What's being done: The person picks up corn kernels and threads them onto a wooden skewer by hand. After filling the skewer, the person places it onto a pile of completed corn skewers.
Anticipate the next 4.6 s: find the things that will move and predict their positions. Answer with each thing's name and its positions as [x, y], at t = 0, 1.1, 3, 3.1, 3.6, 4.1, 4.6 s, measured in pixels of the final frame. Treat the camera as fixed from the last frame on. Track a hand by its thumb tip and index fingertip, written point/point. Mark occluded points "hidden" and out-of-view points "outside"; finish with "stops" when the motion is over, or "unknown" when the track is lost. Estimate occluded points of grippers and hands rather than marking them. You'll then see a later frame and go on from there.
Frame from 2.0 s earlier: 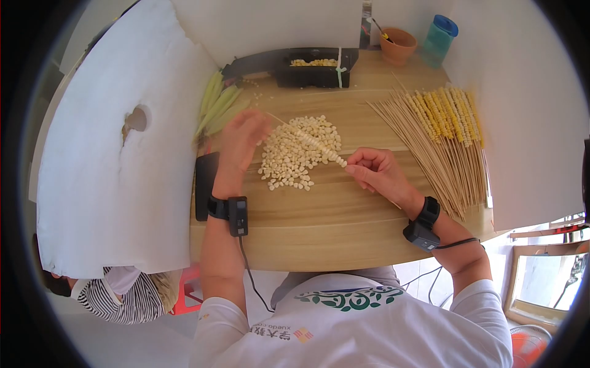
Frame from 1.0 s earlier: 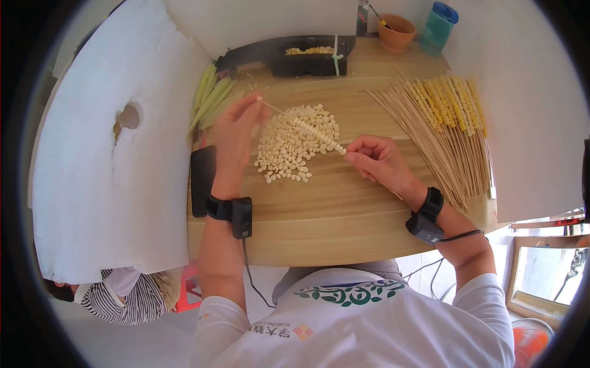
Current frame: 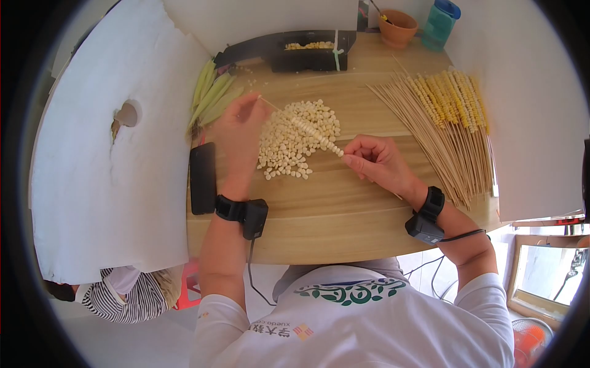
wooden skewer with pale corn kernels: [329, 144] [330, 143] [330, 136] [330, 135] [330, 135] [346, 125] [344, 127]
left hand: [258, 103]/[259, 96] [249, 97]/[256, 94] [286, 106]/[294, 106] [281, 105]/[291, 104] [286, 107]/[294, 105] [272, 115]/[273, 111] [280, 134]/[281, 124]
right hand: [347, 160]/[348, 162] [349, 157]/[350, 159] [351, 151]/[349, 156] [351, 150]/[348, 156] [351, 153]/[348, 158] [358, 139]/[355, 145] [357, 139]/[354, 146]

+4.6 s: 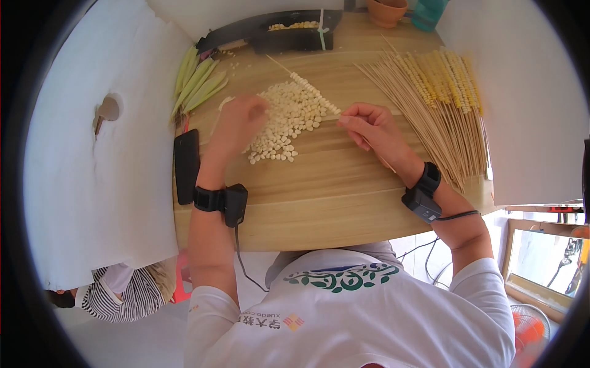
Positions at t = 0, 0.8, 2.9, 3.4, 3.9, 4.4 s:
wooden skewer with pale corn kernels: [329, 106] [317, 120] hidden [316, 123] stops
left hand: [264, 116]/[264, 106] [239, 87]/[239, 78] [242, 92]/[243, 82] [242, 90]/[241, 78] [241, 89]/[238, 83] [244, 90]/[242, 85]
right hand: [344, 119]/[341, 125] [336, 134]/[338, 139] unknown

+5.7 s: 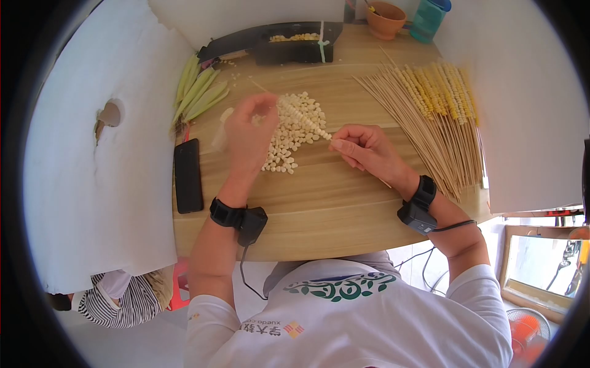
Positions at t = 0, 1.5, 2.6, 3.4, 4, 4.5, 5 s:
left hand: [272, 110]/[272, 99] [267, 119]/[266, 108] [232, 92]/[234, 88] stops

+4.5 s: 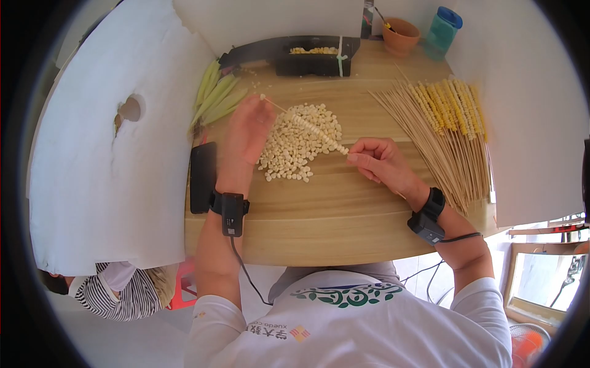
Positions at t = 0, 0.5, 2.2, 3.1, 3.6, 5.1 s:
wooden skewer with pale corn kernels: [334, 144] hidden [337, 140] [340, 141] [340, 140] [346, 137]
left hand: [253, 101]/[255, 97] [254, 99]/[257, 98] [254, 98]/[259, 99] [257, 98]/[260, 99] [279, 107]/[283, 106] [283, 128]/[282, 123]

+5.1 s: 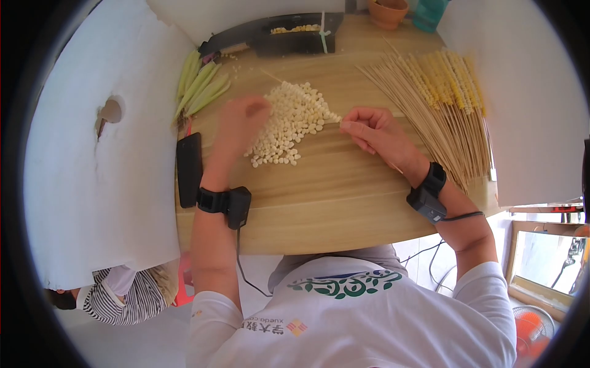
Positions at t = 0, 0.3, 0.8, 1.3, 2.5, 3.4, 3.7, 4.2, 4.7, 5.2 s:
wooden skewer with pale corn kernels: [332, 115] [327, 117] [321, 119] stops
pale corn kernel: hidden [251, 89] [238, 80] [243, 80] stops
left hand: [266, 110]/[265, 106] [247, 91]/[249, 87] [233, 86]/[236, 76] [238, 86]/[241, 76] [233, 85]/[238, 76] [232, 85]/[236, 75] [232, 85]/[236, 75] [234, 86]/[238, 76] stops
right hand: [345, 124]/[345, 132] [343, 129]/[344, 136] [341, 132]/[342, 140] stops

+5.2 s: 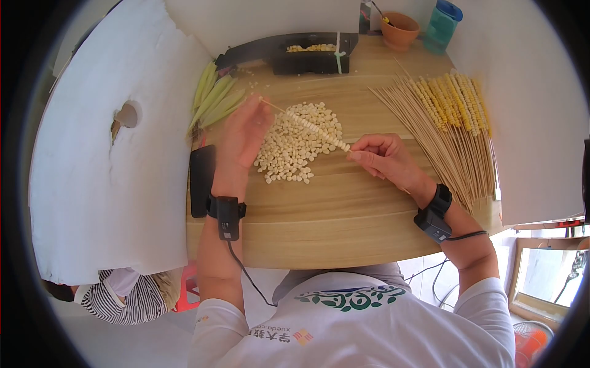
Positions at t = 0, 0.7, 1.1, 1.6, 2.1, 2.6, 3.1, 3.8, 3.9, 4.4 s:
wooden skewer with pale corn kernels: [336, 141] [336, 139] [336, 138] [350, 130] [349, 129] [344, 132] [336, 144] stops
pale corn kernel: hidden hidden hidden hidden hidden [276, 110] [262, 101] [262, 101] [263, 101] [267, 104]
left hand: [252, 101]/[258, 96] [277, 108]/[282, 106] [272, 106]/[280, 105] [287, 123]/[287, 120] [301, 137]/[300, 128] [276, 112]/[276, 109] [259, 107]/[260, 100] [260, 106]/[261, 100] [261, 106]/[261, 100] [262, 109]/[262, 105]

